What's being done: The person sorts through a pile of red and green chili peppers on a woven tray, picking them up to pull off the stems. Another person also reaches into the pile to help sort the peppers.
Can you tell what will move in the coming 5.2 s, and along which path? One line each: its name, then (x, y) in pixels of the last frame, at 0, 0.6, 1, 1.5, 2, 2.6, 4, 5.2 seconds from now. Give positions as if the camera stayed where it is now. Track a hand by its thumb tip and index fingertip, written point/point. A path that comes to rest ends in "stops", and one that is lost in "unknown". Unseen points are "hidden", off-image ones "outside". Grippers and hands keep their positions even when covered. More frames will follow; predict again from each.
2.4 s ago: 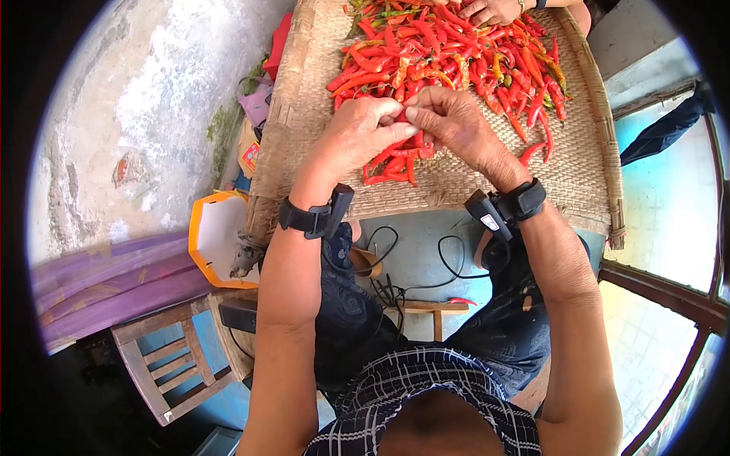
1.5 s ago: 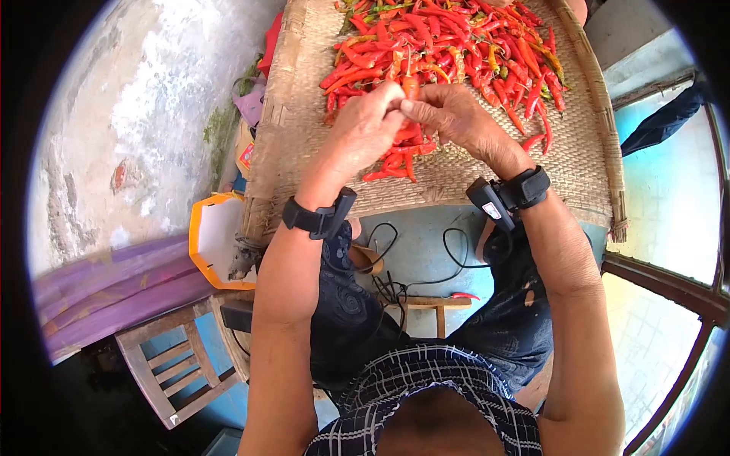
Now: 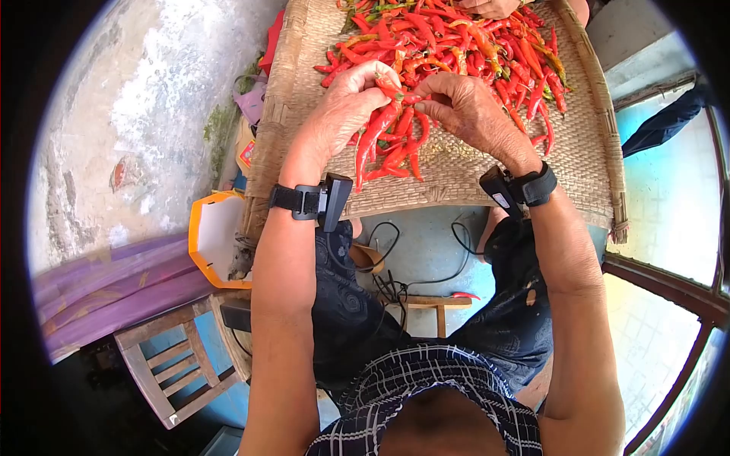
long red chili pepper: (370, 139) (391, 159) stops
wrinkled red chili pepper: (390, 89) (366, 64) (354, 66) (371, 60) (357, 55) hidden hidden hidden
red chili pepper: hidden hidden (422, 123) (399, 95) (451, 22) hidden hidden hidden
left hand: (393, 91)/(397, 88) (374, 64)/(386, 59) (362, 62)/(376, 62) (383, 67)/(397, 62) (370, 59)/(384, 73) (406, 135)/(392, 128) (404, 134)/(404, 129) (403, 90)/(405, 85)
right hand: (423, 107)/(417, 91) (422, 84)/(425, 76) (423, 118)/(420, 110) (410, 97)/(413, 83) (477, 33)/(466, 19) (462, 50)/(454, 57) (439, 100)/(438, 93) (403, 132)/(402, 112)

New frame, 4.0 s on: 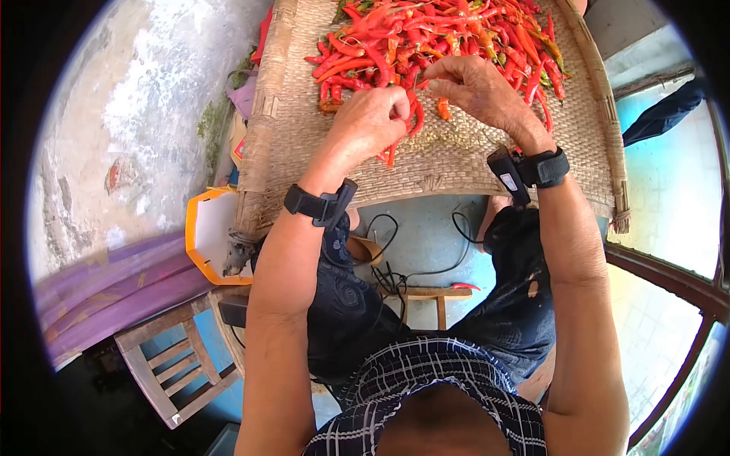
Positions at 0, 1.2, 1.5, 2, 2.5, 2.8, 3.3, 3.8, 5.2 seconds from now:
long red chili pepper: (381, 147) (381, 147) (381, 147) (381, 147) (381, 147) (381, 147) (381, 147) (381, 147) (414, 112)
dark red chili pepper: hidden (405, 99) (441, 108) (448, 130) hidden hidden hidden hidden hidden
dark green chili pepper: hidden (385, 123) (385, 123) (388, 113) (404, 98) (416, 82) hidden hidden hidden
slender red chili pepper: hidden hidden (405, 116) (405, 116) (405, 116) (405, 116) (420, 122) (410, 131) hidden
left hand: (398, 123)/(398, 117) (394, 77)/(396, 72) (381, 80)/(375, 79) (377, 124)/(377, 107) (393, 97)/(396, 95) (406, 116)/(391, 109) (403, 128)/(396, 115) (396, 94)/(397, 95) (408, 129)/(398, 119)
right hand: (433, 87)/(432, 80) (396, 120)/(394, 100) (426, 109)/(434, 109) (419, 101)/(429, 109) (407, 100)/(398, 87) (431, 94)/(432, 97) (424, 74)/(416, 66) (429, 131)/(430, 128) (435, 129)/(440, 129)

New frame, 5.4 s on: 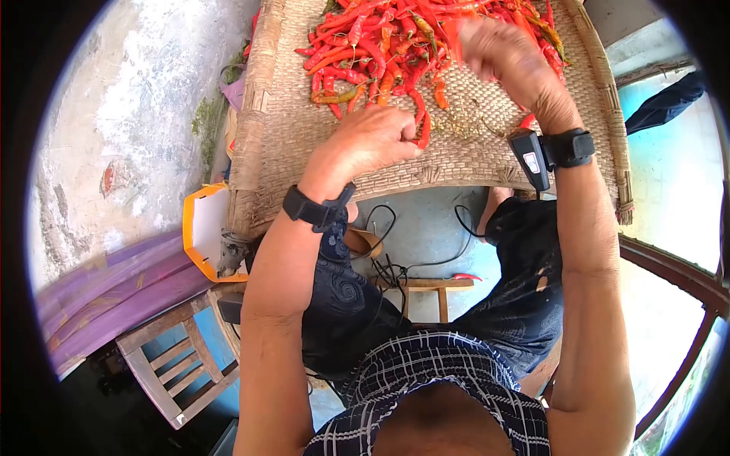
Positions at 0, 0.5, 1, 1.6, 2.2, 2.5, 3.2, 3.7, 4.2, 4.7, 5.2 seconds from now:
short red chili pepper: (410, 140) (415, 121) hidden hidden hidden hidden hidden hidden hidden hidden hidden
handful of red chili peppers: hidden hidden (376, 41) (376, 41) (398, 37) (410, 78) (396, 105) (408, 104) (436, 112) (400, 120) (400, 120)
yellow-green chili pepper: hidden hidden hidden hidden hidden hidden (385, 70) (385, 70) (385, 70) (395, 82) (405, 94)
large red chili pepper: hidden hidden hidden hidden hidden (398, 90) (379, 154) stops
left hand: (411, 148)/(400, 138) (391, 103)/(384, 104) (361, 126)/(357, 119) (349, 53)/(336, 46) (399, 35)/(391, 25) (410, 81)/(407, 55) (357, 105)/(354, 79) (418, 130)/(425, 111) (420, 134)/(420, 128) (403, 103)/(396, 100) (384, 76)/(380, 74)
right hand: (457, 51)/(453, 60) (427, 129)/(432, 130) (422, 77)/(416, 62) (469, 4)/outside (483, 9)/(475, 0) (464, 32)/(458, 17) (466, 97)/(469, 94) (429, 89)/(422, 66) (459, 48)/(476, 29) (448, 102)/(433, 81) (455, 71)/(450, 72)

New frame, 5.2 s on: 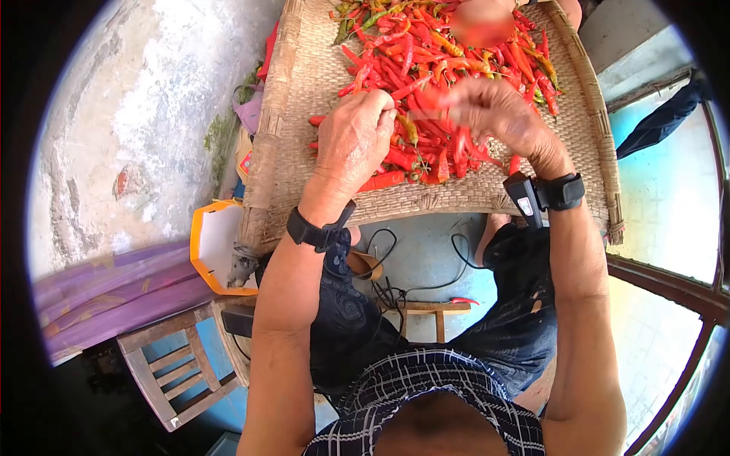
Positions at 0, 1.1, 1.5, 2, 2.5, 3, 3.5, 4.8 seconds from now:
yellow-green chili pepper: (407, 127) (405, 100) (413, 118) hidden hidden hidden hidden hidden
orange chili pepper: hidden hidden hidden hidden hidden (423, 59) (423, 81) hidden
left hand: (388, 111)/(385, 108) (382, 92)/(376, 83) (390, 110)/(387, 96) (374, 107)/(364, 90) (397, 91)/(399, 80) (395, 97)/(397, 72) (420, 128)/(409, 107) (362, 142)/(356, 117)
right hand: (450, 108)/(447, 108) (496, 46)/(479, 43) (424, 140)/(432, 148) (430, 103)/(426, 90) (404, 119)/(403, 105) (421, 98)/(425, 105) (418, 111)/(418, 112) (434, 104)/(443, 113)

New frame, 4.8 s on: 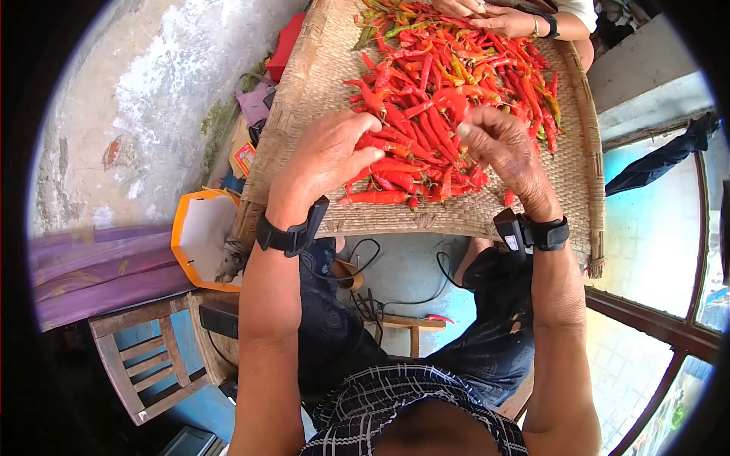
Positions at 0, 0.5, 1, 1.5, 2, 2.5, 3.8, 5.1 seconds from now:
plump red chili pepper: (449, 104) (467, 93) hidden hidden hidden hidden hidden hidden
thin orange-red chili pepper: hidden (370, 100) (366, 83) (343, 76) (413, 124) (373, 85) (375, 89) hidden
thick red chili pepper: hidden hidden (393, 113) (366, 89) (426, 142) (440, 164) hidden hidden
left hand: (376, 154)/(373, 128) (358, 134)/(367, 124) (394, 101)/(404, 87) (366, 85)/(375, 77) (423, 142)/(428, 145) (384, 102)/(377, 114) (378, 108)/(371, 105) (388, 131)/(392, 109)
right hand: (456, 131)/(460, 140) (457, 117)/(452, 105) (408, 143)/(403, 132) (458, 173)/(461, 173) (427, 149)/(420, 123) (444, 160)/(451, 168) (427, 131)/(424, 116) (451, 116)/(443, 114)

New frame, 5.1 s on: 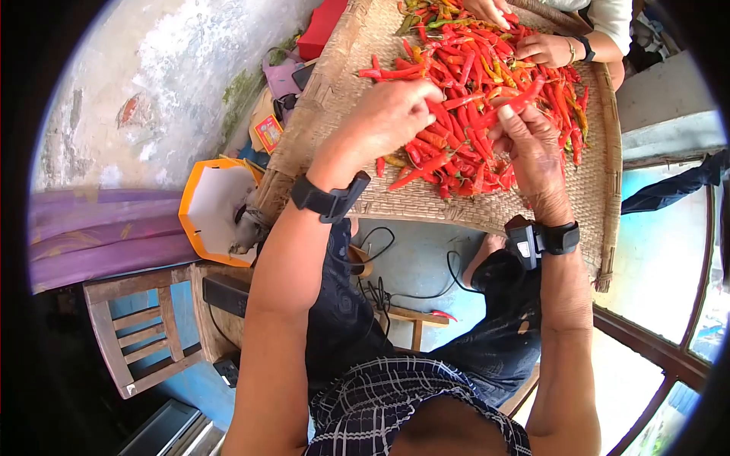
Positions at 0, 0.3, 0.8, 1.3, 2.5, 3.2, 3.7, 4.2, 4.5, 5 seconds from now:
long red chili pepper: (510, 105) (491, 120) (508, 115) (529, 93) hidden hidden hidden hidden hidden hidden
long orange-red chili pepper: hidden hidden hidden hidden (440, 131) (438, 131) (461, 135) (475, 134) (514, 111) (518, 95)
curved orange-red chili pepper: hidden hidden hidden hidden hidden hidden hidden hidden (480, 180) (488, 148)
left hand: (433, 119)/(438, 98) (431, 146)/(438, 132) (398, 139)/(393, 128) (437, 161)/(432, 140) (459, 110)/(452, 116) (458, 109)/(440, 117) (454, 125)/(448, 121) (470, 108)/(471, 108) (472, 171)/(485, 166) (479, 141)/(483, 130)
right hand: (498, 114)/(489, 111) (481, 126)/(479, 136) (500, 115)/(494, 124) (511, 101)/(504, 109) (523, 96)/(520, 83) (539, 86)/(523, 89) (477, 157)/(476, 161) (470, 149)/(467, 140) (514, 134)/(514, 145) (508, 127)/(501, 108)

